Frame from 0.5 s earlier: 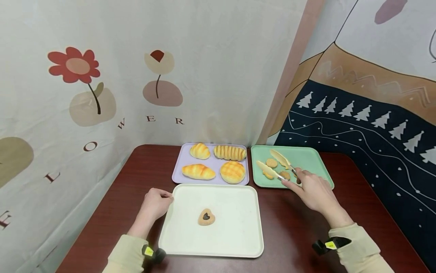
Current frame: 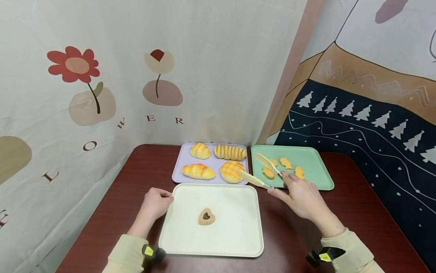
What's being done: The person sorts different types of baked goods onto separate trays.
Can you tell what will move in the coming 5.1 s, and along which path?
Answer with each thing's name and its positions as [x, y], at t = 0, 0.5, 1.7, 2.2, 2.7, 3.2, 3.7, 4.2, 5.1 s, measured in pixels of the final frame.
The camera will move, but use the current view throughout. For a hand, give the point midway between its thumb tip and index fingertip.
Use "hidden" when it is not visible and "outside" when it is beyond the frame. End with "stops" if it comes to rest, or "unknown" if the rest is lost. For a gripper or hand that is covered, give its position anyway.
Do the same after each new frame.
yellow-tipped metal tongs: [272, 180] [257, 191] [233, 220] [231, 221] [231, 221] [236, 210] [256, 192] [272, 182] [292, 171]
heart-shaped cookie with dark center: [206, 217] [206, 217] [206, 217] [206, 217] [207, 217] [213, 204] [232, 183] [248, 171] [273, 160]
right hand: [270, 182] [255, 195] [230, 224] [229, 225] [228, 225] [235, 214] [253, 196] [268, 185] [291, 174]

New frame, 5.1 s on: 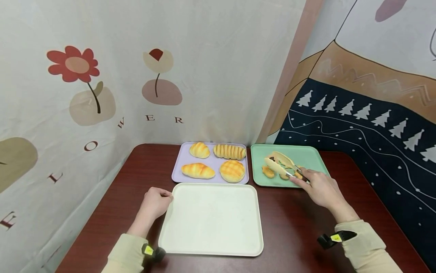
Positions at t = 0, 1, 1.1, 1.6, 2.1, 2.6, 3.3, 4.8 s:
yellow-tipped metal tongs: [292, 171] [313, 169] [314, 169] [315, 170] [316, 170] [316, 171] [309, 184] [306, 224]
heart-shaped cookie with dark center: [272, 159] [298, 157] stops
right hand: [290, 173] [310, 172] [311, 172] [312, 173] [314, 172] [313, 175] [305, 192] [304, 228]

